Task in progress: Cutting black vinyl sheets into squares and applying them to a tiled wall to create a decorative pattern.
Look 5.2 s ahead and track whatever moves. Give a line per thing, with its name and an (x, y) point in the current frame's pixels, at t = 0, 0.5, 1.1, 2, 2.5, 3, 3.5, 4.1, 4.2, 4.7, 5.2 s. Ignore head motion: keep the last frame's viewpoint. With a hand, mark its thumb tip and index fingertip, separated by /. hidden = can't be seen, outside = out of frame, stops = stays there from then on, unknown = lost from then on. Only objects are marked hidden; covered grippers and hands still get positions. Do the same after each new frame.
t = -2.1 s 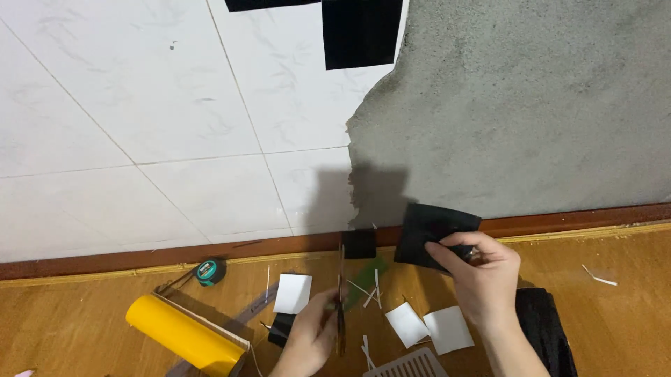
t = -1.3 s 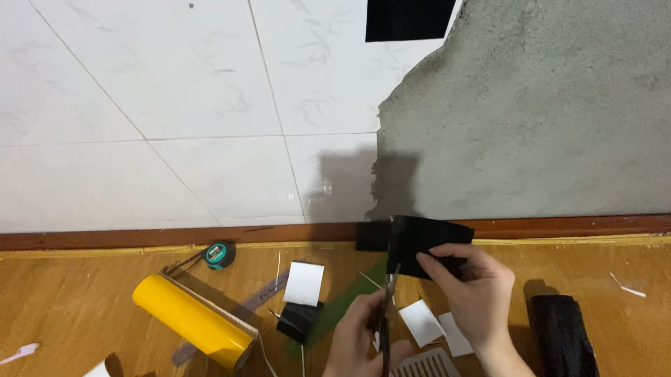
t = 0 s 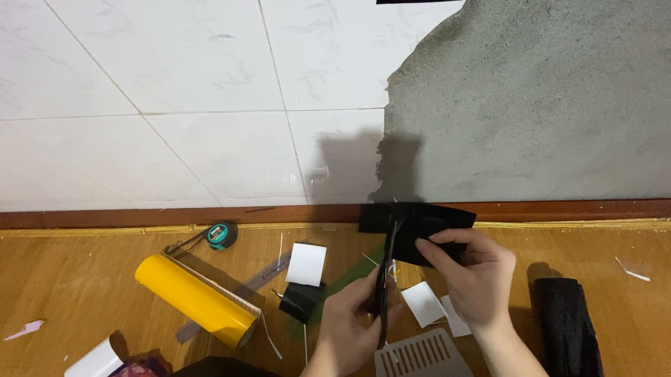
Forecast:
black-handled scissors: (383, 281) (382, 282) (375, 303) (336, 253) (372, 289) (397, 284) (395, 285) (396, 289) (381, 285) (397, 236) (441, 333)
black vinyl square: (430, 234) (427, 235) (449, 223) (415, 270) (465, 228) (456, 238) (458, 237) (465, 245) (459, 226) (500, 235) (544, 230)
left hand: (396, 313)/(392, 276) (399, 317)/(391, 274) (379, 341)/(394, 301) (375, 267)/(356, 248) (393, 318)/(396, 284) (415, 324)/(416, 287) (410, 318)/(411, 283) (416, 329)/(414, 285) (406, 317)/(407, 271) (456, 276)/(440, 221) (422, 343)/(438, 330)
right hand: (427, 250)/(432, 242) (425, 250)/(431, 242) (451, 238)/(452, 240) (418, 286)/(412, 254) (464, 243)/(467, 228) (446, 254)/(453, 237) (449, 252)/(452, 232) (452, 246)/(458, 220) (453, 241)/(458, 222) (494, 253)/(501, 228) (539, 243)/(552, 232)

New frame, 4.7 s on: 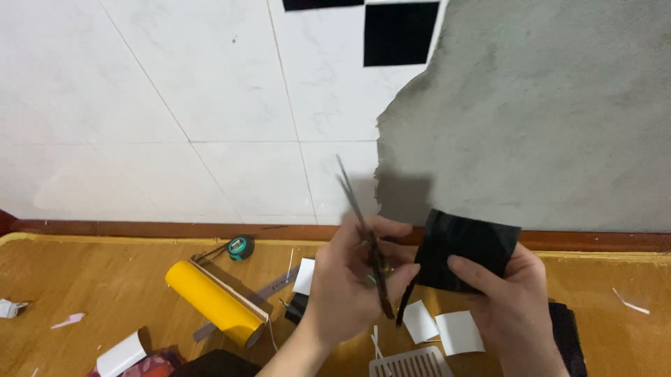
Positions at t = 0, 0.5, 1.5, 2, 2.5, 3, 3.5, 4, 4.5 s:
black-handled scissors: (368, 241) (417, 341) (376, 287) (372, 290) (344, 299) (309, 267) (299, 266) (302, 272) (315, 290)
black vinyl square: (467, 252) (500, 248) (431, 264) (429, 266) (430, 266) (409, 291) (410, 293) (426, 277) (473, 265)
left hand: (412, 275)/(401, 230) (399, 348)/(416, 339) (389, 322)/(382, 302) (376, 313)/(383, 278) (366, 304)/(375, 271) (352, 288)/(335, 259) (345, 282)/(323, 259) (330, 277)/(329, 252) (335, 311)/(340, 279)
right hand: (462, 268)/(467, 247) (496, 259)/(506, 250) (423, 273)/(426, 263) (423, 275)/(425, 267) (422, 276)/(425, 267) (404, 301)/(402, 284) (407, 304)/(403, 286) (418, 291)/(418, 270) (459, 277)/(462, 261)

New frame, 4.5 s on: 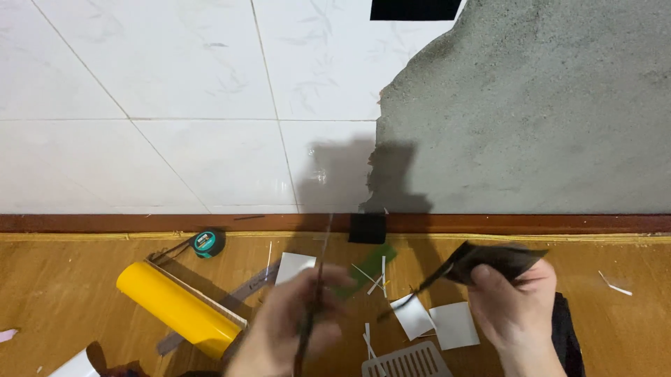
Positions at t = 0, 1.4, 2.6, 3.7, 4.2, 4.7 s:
black-handled scissors: (313, 302) (360, 308) (360, 324) (354, 332) (347, 298) (340, 302)
black vinyl square: (493, 263) (450, 286) (433, 297) (457, 286) (426, 311) (419, 320)
left hand: (340, 327)/(342, 285) (384, 360)/(379, 308) (371, 374)/(374, 333) (354, 353)/(362, 322) (373, 330)/(369, 309) (364, 311)/(362, 291)
right hand: (476, 276)/(481, 260) (451, 277)/(447, 278) (424, 298)/(425, 297) (450, 285)/(446, 290) (415, 323)/(412, 310) (411, 328)/(409, 317)

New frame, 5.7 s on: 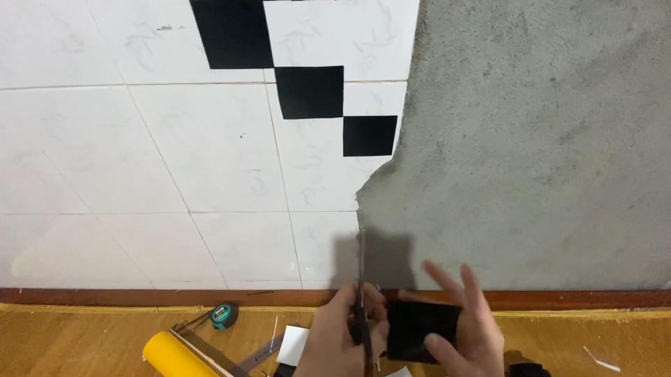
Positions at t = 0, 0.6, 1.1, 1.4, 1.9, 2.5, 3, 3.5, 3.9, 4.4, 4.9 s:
black-handled scissors: (363, 309) (390, 361) (390, 358) (390, 346) (387, 341) (384, 353) (385, 339) (382, 337) (381, 342) (375, 354) (379, 338)
black vinyl square: (421, 331) (438, 309) (439, 320) (444, 311) (441, 307) (439, 305) (433, 306) (432, 307) (429, 311) (440, 302) (426, 308)
left hand: (384, 329)/(379, 309) (397, 363)/(408, 357) (399, 376)/(402, 357) outside/(402, 348) outside/(401, 342) outside/(399, 334) outside/(396, 332) (405, 373)/(397, 325) outside/(392, 322) outside/(390, 327) outside/(388, 325)
right hand: (433, 346)/(458, 269) (431, 310)/(465, 263) (436, 319)/(462, 274) (439, 311)/(461, 265) (434, 307)/(454, 261) (436, 303)/(460, 266) (427, 305)/(449, 263) (426, 307)/(445, 265) (426, 306)/(446, 265) (439, 298)/(463, 267) (421, 307)/(447, 270)

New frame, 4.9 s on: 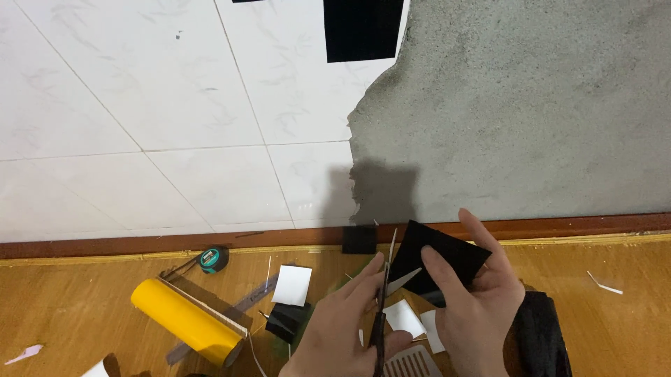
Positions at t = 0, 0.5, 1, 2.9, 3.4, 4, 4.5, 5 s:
black-handled scissors: (382, 298) (366, 323) (307, 266) hidden hidden (351, 315) (366, 307) (350, 305)
black vinyl square: (437, 263) (450, 268) (404, 308) (470, 243) (473, 245) (462, 269) (429, 269) (420, 270)
left hand: (412, 343)/(393, 284) (393, 335)/(381, 278) (353, 292)/(342, 257) unknown
right hand: (433, 262)/(464, 217) (446, 266)/(466, 239) (409, 343)/(391, 256) (473, 261)/(539, 192) (486, 253)/(513, 207) (448, 292)/(462, 264) (407, 300)/(419, 269) (401, 303)/(410, 275)

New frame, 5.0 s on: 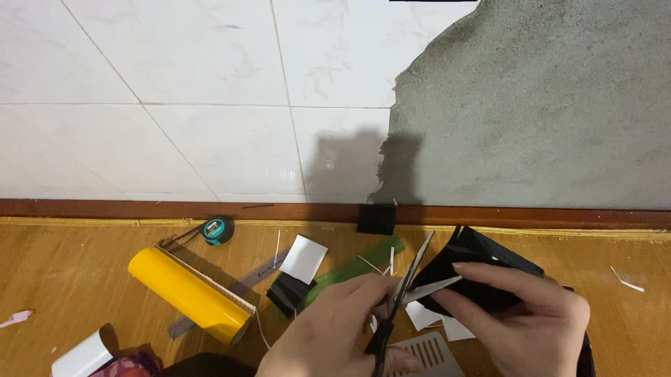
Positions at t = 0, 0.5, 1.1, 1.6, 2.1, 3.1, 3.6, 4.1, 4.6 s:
black-handled scissors: (393, 307) (391, 304) (389, 302) (383, 304) (383, 306) (374, 305) (377, 312) (308, 296) (335, 301)
black vinyl square: (472, 270) (464, 271) (460, 272) (460, 271) (453, 272) (433, 282) (434, 287) (439, 291) (436, 310)
left hand: (424, 371)/(404, 301) (421, 367)/(403, 309) (414, 361)/(394, 319) (400, 350)/(406, 301) outside/(401, 292) (404, 366)/(395, 275) outside/(391, 270) (344, 335)/(338, 242) (382, 325)/(372, 279)
right hand: (446, 306)/(460, 274) (438, 301)/(453, 272) (433, 302)/(447, 279) (429, 296)/(446, 276) (427, 299)/(440, 278) (403, 311)/(411, 289) (407, 314)/(415, 292) (420, 329)/(429, 296) (417, 344)/(422, 323)

